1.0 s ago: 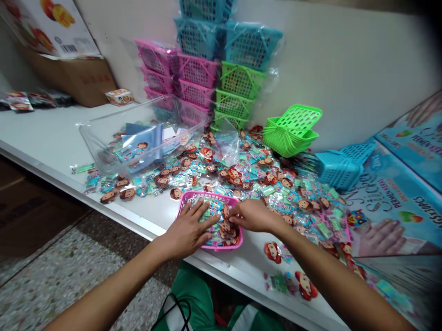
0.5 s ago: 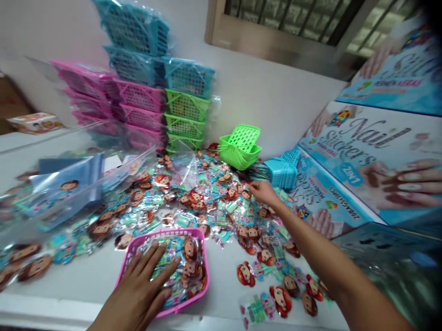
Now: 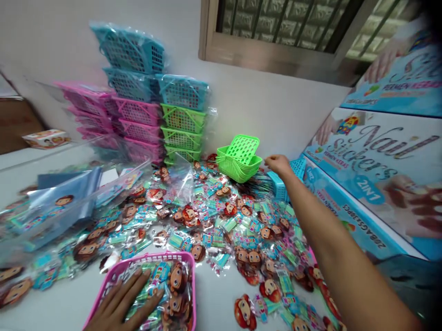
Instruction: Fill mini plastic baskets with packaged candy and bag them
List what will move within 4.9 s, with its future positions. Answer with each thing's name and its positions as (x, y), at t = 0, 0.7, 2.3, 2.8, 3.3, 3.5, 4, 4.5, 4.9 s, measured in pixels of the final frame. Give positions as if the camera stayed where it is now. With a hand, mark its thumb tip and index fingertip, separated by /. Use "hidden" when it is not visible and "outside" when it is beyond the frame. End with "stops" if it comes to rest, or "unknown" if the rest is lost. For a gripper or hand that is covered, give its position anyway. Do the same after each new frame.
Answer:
pink plastic basket filled with candy: (146, 296) (146, 296) (146, 296) (146, 296) (146, 296) (146, 296) (146, 309) (145, 323) (145, 330)
pink perforated lid: (313, 256) hidden (314, 215) (301, 190) (198, 253) (194, 256) (153, 296) (159, 292) (160, 299)
right hand: (269, 161)/(268, 163) (245, 180)/(243, 179) (319, 211)/(321, 211) (330, 188)/(329, 186) (201, 242)/(195, 252) (193, 244)/(189, 250) (161, 267)/(158, 258) (159, 265)/(168, 252) (159, 269)/(170, 255)

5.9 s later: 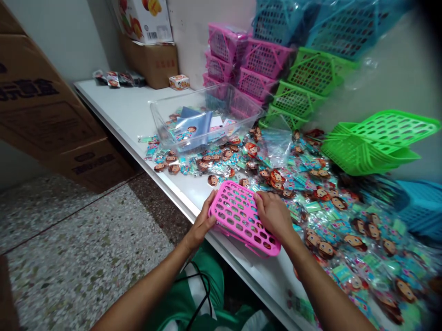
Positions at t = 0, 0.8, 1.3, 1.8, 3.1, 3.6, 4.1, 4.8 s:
left hand: (217, 217)/(215, 192) (216, 215)/(226, 206) (220, 229)/(224, 208) (218, 221)/(225, 210) (213, 209)/(217, 193) (230, 200)/(236, 184) (247, 231)/(256, 194) (247, 241)/(262, 204)
right hand: (256, 197)/(257, 196) (255, 198)/(255, 191) (255, 197)/(255, 192) (248, 205)/(248, 189) (247, 189)/(247, 195) (246, 189)/(245, 194) (254, 188)/(249, 185) (281, 206)/(274, 202)

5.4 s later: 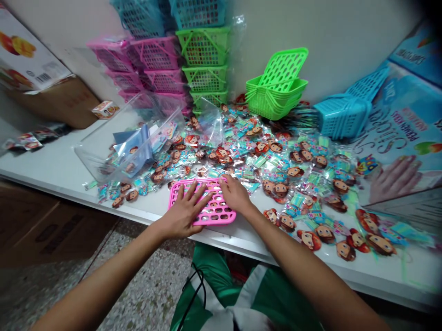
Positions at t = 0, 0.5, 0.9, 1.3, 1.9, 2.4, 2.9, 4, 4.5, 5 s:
left hand: (206, 225)/(213, 193) (210, 225)/(220, 203) (212, 226)/(223, 204) (220, 226)/(227, 203) (223, 226)/(231, 199) (222, 225)/(232, 203) (216, 223)/(231, 203) (215, 224)/(216, 198) (178, 190)/(176, 180) (169, 188)/(174, 180)
right hand: (221, 178)/(221, 177) (225, 176)/(221, 183) (226, 176)/(220, 182) (226, 175)/(221, 182) (232, 209)/(237, 188) (228, 176)/(224, 180) (220, 176)/(221, 180) (182, 184)/(179, 182) (183, 180)/(181, 182) (183, 183)/(177, 182)

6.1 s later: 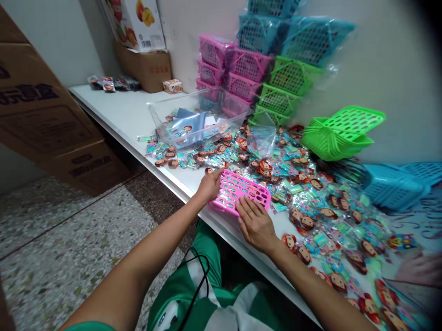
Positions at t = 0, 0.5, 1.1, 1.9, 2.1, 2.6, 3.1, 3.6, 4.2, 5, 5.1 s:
pink plastic basket filled with candy: (239, 197) (241, 196) (241, 194) (248, 194) (248, 190) (246, 190) (240, 189) (244, 210) (260, 204) (256, 215) (259, 214)
pink perforated lid: (240, 192) (242, 191) (242, 190) (249, 189) (248, 186) (245, 187) (239, 187) (245, 209) (262, 203) (258, 212) (261, 212)
left hand: (221, 175)/(225, 167) (239, 197)/(242, 179) (230, 210)/(241, 188) (243, 200)/(248, 186) (243, 205)/(253, 185) (234, 171)/(231, 165) (225, 162)/(223, 171) (227, 178)/(231, 184) (240, 173)/(240, 183) (229, 187)/(233, 186) (229, 187)/(231, 184)
right hand: (241, 218)/(235, 201) (243, 214)/(239, 198) (243, 211)/(240, 196) (275, 212)/(278, 197) (288, 199)/(285, 188) (265, 184)/(264, 174) (256, 175)/(252, 175) (260, 189)/(258, 192) (271, 145)/(280, 146) (252, 174)/(247, 179) (254, 171)/(250, 179)

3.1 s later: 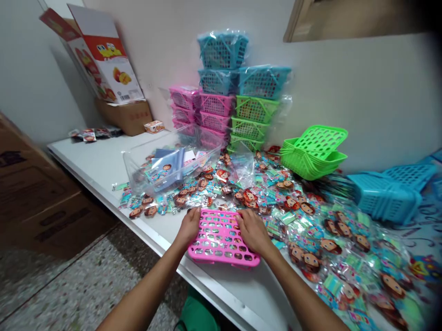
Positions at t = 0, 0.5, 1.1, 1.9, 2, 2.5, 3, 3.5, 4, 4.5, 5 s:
pink plastic basket filled with candy: (223, 240) (232, 271) (248, 258) (247, 275) (250, 273) (251, 265) (256, 287) stops
pink perforated lid: (223, 237) (234, 268) (251, 256) (250, 270) (253, 269) (254, 262) (258, 281) stops
clear plastic bag: (242, 165) (242, 165) (242, 165) (242, 165) (242, 165) (245, 171) (199, 230) (208, 217) (170, 253) (189, 251) (207, 282)
left hand: (202, 209)/(203, 218) (205, 230)/(212, 235) (220, 220)/(223, 231) (209, 242)/(215, 237) (210, 242)/(213, 234) (211, 235)/(217, 232) (197, 242)/(205, 243) (207, 261)/(219, 256) (188, 252)/(200, 255) (195, 261)/(208, 267) (175, 287)/(166, 287)
right hand: (240, 217)/(237, 216) (246, 236)/(247, 236) (251, 176)/(261, 175) (235, 217)/(232, 221) (237, 213)/(235, 221) (259, 177)/(260, 183) (211, 274)/(211, 263) (220, 250)/(217, 242) (225, 239)/(220, 245) (225, 240)/(222, 241) (203, 260)/(217, 264)

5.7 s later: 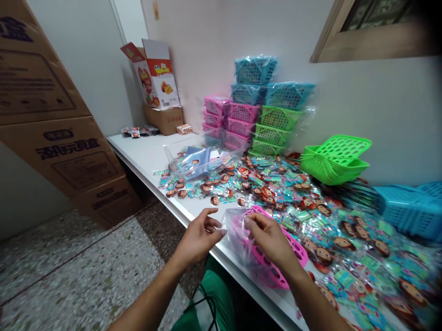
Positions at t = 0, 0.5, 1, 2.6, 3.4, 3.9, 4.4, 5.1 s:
pink plastic basket filled with candy: (272, 250) (272, 250) (272, 250) (267, 248) (267, 243) (259, 259) (267, 278) (286, 292)
pink perforated lid: (276, 240) (276, 240) (276, 240) (269, 244) (268, 241) (265, 261) (269, 277) (288, 290)
clear plastic bag: (240, 239) (233, 231) (222, 228) (194, 226) (215, 215) (239, 215) (239, 216) (253, 229)
left hand: (226, 228)/(220, 212) (220, 225)/(217, 206) (207, 223)/(209, 214) (225, 225)/(226, 227) (236, 218)/(238, 221) (247, 220)/(250, 226) (255, 241)/(264, 239) (264, 269)/(271, 248)
right hand: (245, 219)/(243, 226) (246, 219)/(241, 224) (241, 215)/(237, 221) (268, 223)/(260, 221) (282, 230)/(266, 221) (287, 261)/(263, 225) (287, 274)/(267, 238) (293, 280)/(275, 245)

